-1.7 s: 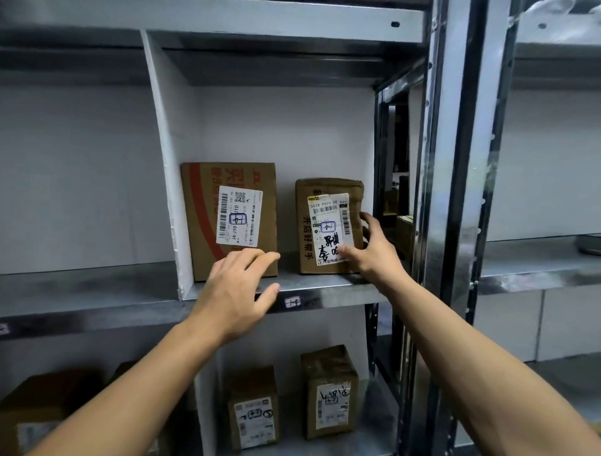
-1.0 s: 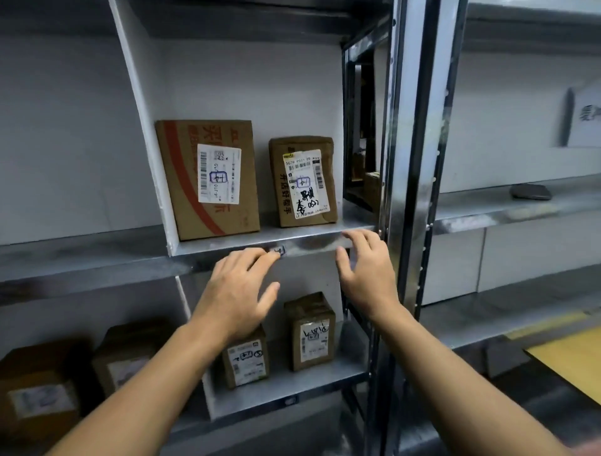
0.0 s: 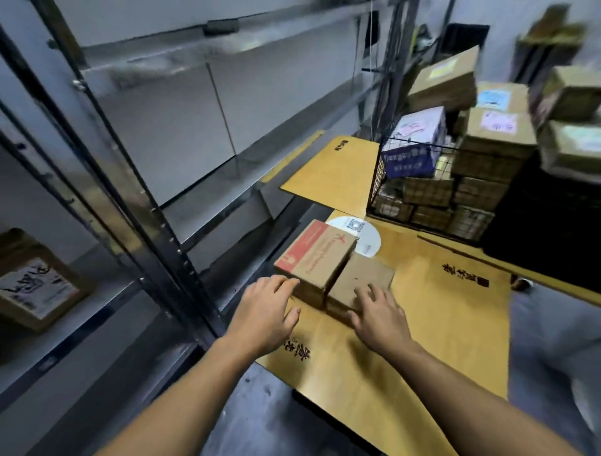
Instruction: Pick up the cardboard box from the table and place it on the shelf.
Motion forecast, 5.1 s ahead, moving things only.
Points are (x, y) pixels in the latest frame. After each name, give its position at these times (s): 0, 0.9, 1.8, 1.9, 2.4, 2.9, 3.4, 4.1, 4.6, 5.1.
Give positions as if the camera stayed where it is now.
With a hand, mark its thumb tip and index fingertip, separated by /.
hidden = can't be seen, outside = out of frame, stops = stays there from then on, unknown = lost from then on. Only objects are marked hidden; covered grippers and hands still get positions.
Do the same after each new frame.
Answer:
small taped brown box with white label: (362, 285) (376, 325) (358, 317) (357, 319) (302, 333) outside hidden hidden hidden hidden
left hand: (300, 304)/(298, 276) (364, 340)/(354, 309) (355, 338)/(342, 305) (355, 342)/(345, 308) (284, 365)/(267, 336) outside unknown
right hand: (348, 310)/(355, 289) (385, 345)/(390, 321) (390, 327)/(383, 310) (380, 328)/(378, 304) (336, 351)/(324, 324) outside/(177, 437) unknown

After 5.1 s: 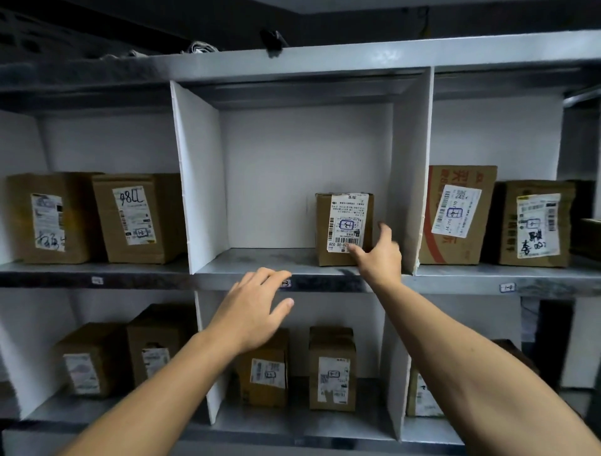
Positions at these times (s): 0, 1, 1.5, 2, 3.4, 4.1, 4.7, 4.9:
left hand: (291, 296)/(290, 267) outside outside outside outside outside outside outside
right hand: (350, 244)/(379, 225) outside outside outside outside unknown

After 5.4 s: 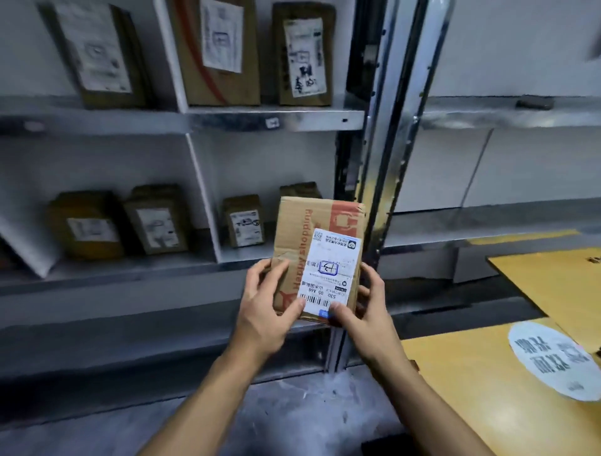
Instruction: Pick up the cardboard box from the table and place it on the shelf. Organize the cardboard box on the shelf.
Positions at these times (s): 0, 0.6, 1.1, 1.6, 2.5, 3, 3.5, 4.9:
Happy Shopping box with red band: (317, 259) outside outside outside outside stops
left hand: (303, 300)/(288, 263) outside outside outside outside outside outside outside
right hand: (330, 306)/(356, 263) (4, 284)/(56, 232) outside outside/(4, 10) outside outside outside outside

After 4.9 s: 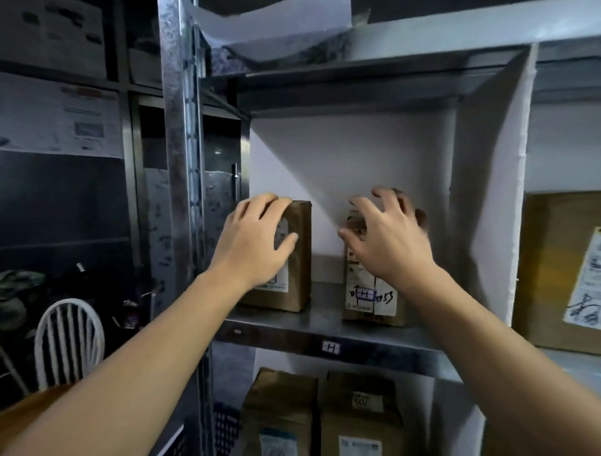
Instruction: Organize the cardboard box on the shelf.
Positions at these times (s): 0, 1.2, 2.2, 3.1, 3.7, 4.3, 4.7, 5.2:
brown box with yellow tape: (562, 271) (562, 271) (562, 271) (552, 268) (509, 261) stops
small brown box with split white label: (376, 268) (395, 265) stops
left hand: (293, 233)/(285, 197) (312, 230)/(298, 190) outside (578, 227)/(559, 185) outside outside outside outside
right hand: (340, 229)/(353, 201) (361, 236)/(376, 209) outside outside outside outside outside outside

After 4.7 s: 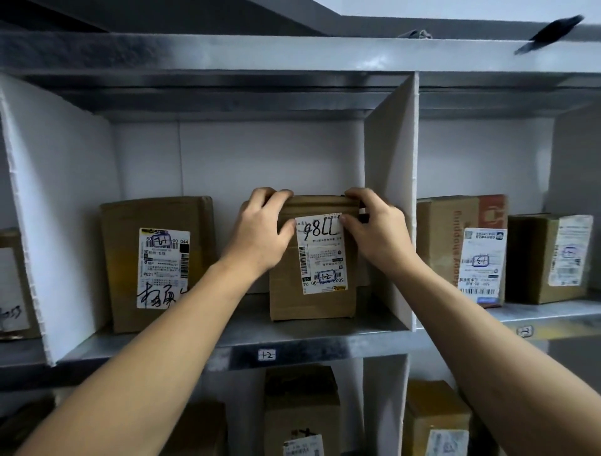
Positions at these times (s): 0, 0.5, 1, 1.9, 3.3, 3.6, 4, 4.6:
left hand: (294, 219)/(289, 192) (306, 221)/(294, 189) (302, 263)/(294, 222) (519, 254)/(502, 212) (488, 213)/(474, 184) (562, 229)/(547, 199) (556, 241)/(542, 215) (559, 241)/(540, 213)
right hand: (343, 213)/(347, 192) (341, 218)/(351, 188) (373, 257)/(374, 226) (564, 253)/(560, 220) (525, 218)/(518, 190) (592, 223)/(585, 201) (577, 231)/(569, 213) (579, 232)/(570, 211)

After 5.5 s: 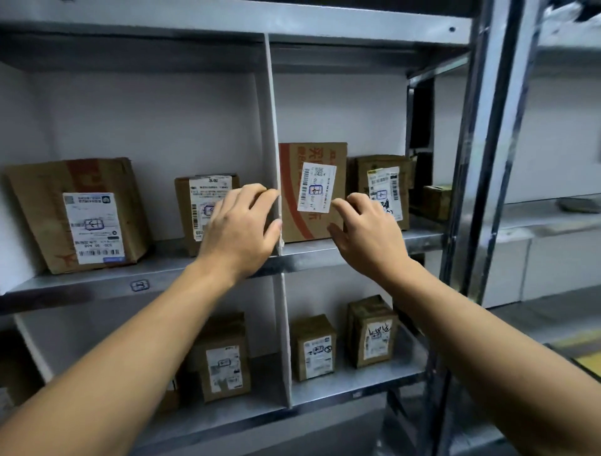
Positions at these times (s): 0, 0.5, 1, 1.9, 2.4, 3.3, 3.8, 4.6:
small brown box with black handwriting on label: (382, 191) (382, 191) (388, 193) (408, 190) stops
left hand: (277, 220)/(274, 192) (368, 181)/(365, 157) (382, 172)/(376, 149) (389, 171)/(384, 148) (326, 156)/(318, 135) (359, 158)/(355, 135) (391, 170)/(384, 146) (391, 175)/(383, 152)
right hand: (331, 225)/(337, 202) (401, 178)/(407, 157) (395, 166)/(395, 149) (406, 165)/(408, 146) (348, 147)/(348, 125) (377, 153)/(378, 134) (413, 167)/(409, 153) (410, 166)/(411, 151)

